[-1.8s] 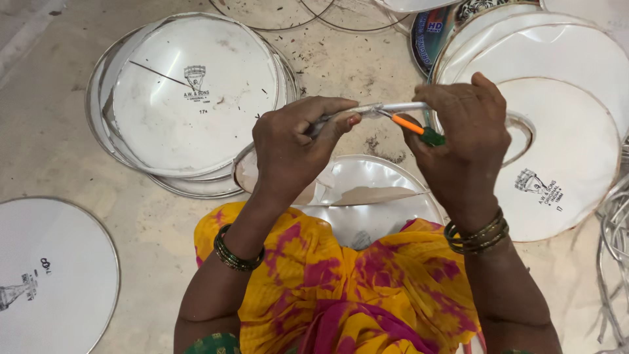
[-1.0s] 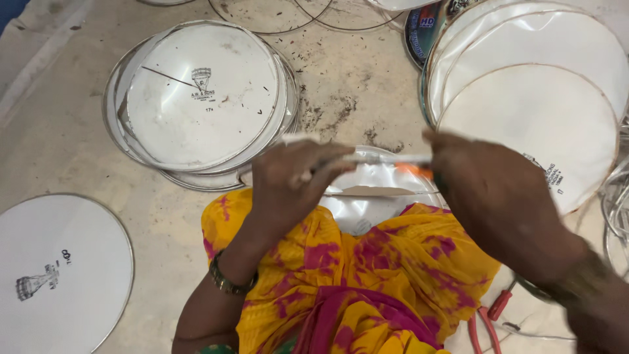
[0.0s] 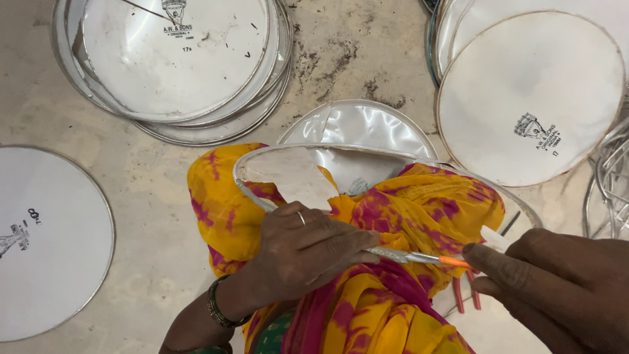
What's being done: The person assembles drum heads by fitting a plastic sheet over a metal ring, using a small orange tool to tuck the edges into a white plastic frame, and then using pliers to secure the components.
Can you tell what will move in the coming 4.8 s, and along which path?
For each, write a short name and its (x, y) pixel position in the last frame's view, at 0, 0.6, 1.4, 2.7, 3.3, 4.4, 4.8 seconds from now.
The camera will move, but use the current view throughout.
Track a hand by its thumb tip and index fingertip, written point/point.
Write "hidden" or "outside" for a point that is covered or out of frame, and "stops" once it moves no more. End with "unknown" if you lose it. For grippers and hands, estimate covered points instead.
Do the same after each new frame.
drum head hoop with torn plastic remnants: (383, 206) (386, 182) (419, 121) (440, 134) (401, 79) (413, 87) (422, 62)
green and orange screwdriver: (482, 265) (476, 217) (464, 102) (479, 104) (439, 35) (572, 85) outside
left hand: (372, 262)/(369, 238) (383, 212)/(377, 196) (411, 88)/(406, 64) (372, 91)/(376, 77) (370, 22)/outside outside (456, 129)/(447, 53)
right hand: (494, 295)/(471, 253) (481, 244)/(472, 208) (452, 103)/(469, 78) (475, 129)/(471, 93) (429, 43)/(437, 23) (545, 77)/(559, 69) (525, 1)/outside

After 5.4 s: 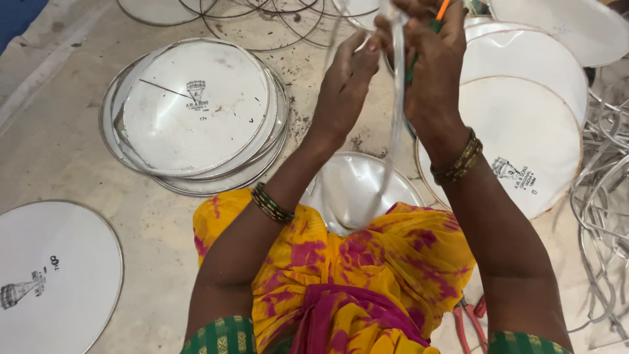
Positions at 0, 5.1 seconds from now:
green and orange screwdriver: (437, 20) (455, 146)
right hand: (413, 23)/outside (493, 106)/(480, 117)

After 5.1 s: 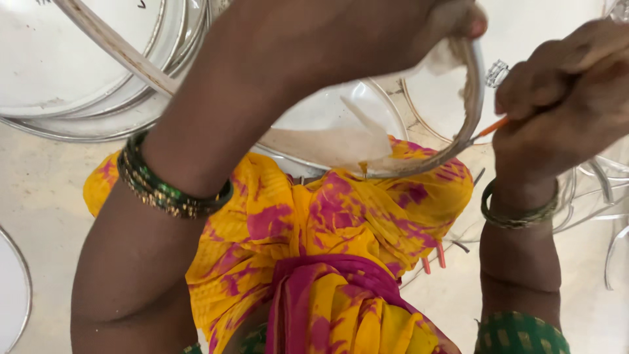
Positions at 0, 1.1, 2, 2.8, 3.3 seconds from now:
drum head hoop with torn plastic remnants: hidden (225, 81) (156, 104) (150, 86) (157, 88)
green and orange screwdriver: (511, 118) (464, 142) hidden (470, 92) (467, 106)
right hand: (622, 73)/(567, 75) (535, 43)/(495, 68) (369, 50)/(359, 72) (541, 60)/(529, 32) (508, 87)/(512, 61)

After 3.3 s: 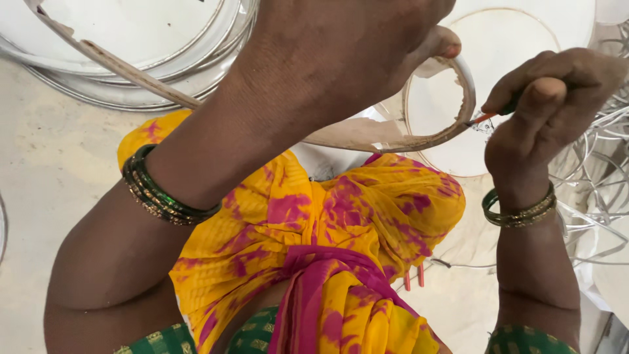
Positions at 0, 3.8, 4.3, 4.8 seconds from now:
drum head hoop with torn plastic remnants: (251, 54) (223, 54) (231, 54) (238, 53)
green and orange screwdriver: (501, 110) (495, 52) (504, 56) (494, 57)
left hand: (445, 43)/(411, 12) (419, 32)/(375, 5) unknown
right hand: (545, 94)/(540, 77) (527, 25)/(510, 31) (526, 30)/(529, 19) (503, 33)/(508, 26)

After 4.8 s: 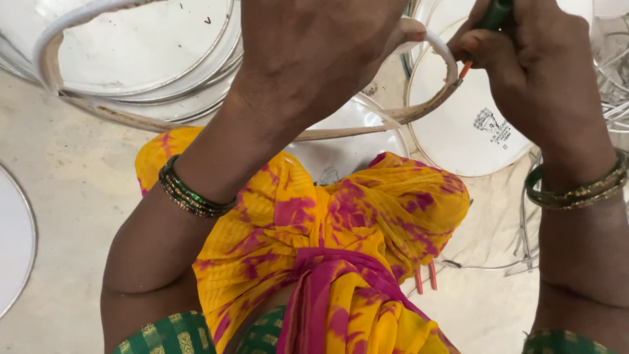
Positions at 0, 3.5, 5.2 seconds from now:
drum head hoop with torn plastic remnants: (246, 61) (232, 56) hidden
green and orange screwdriver: (476, 53) outside (433, 26)
left hand: (415, 36)/(387, 1) outside unknown
right hand: (481, 32)/(485, 25) outside (412, 35)/(427, 10)

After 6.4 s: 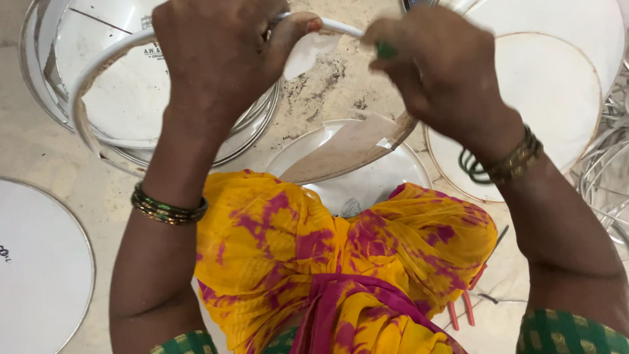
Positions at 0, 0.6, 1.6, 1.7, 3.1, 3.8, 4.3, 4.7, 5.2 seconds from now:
drum head hoop with torn plastic remnants: (248, 100) (259, 104) (248, 120) (247, 120) (246, 121) (236, 127) (231, 128) (229, 131) (230, 138)
green and orange screwdriver: (391, 57) (425, 84) (437, 58) (434, 64) (451, 78) (449, 129) (470, 137) (457, 138) (440, 131)
left hand: (318, 28)/(275, 22) (317, 37)/(275, 42) (306, 54)/(259, 65) (305, 53)/(260, 65) (329, 88)/(275, 81) (372, 142)/(343, 130) (377, 138)/(352, 130) (376, 138)/(358, 128) (378, 120)/(358, 120)
right hand: (378, 55)/(383, 43) (431, 91)/(413, 87) (432, 51)/(459, 30) (442, 48)/(467, 23) (476, 33)/(493, 23) (463, 111)/(503, 89) (514, 115)/(528, 94) (485, 124)/(511, 104) (461, 120)/(481, 111)

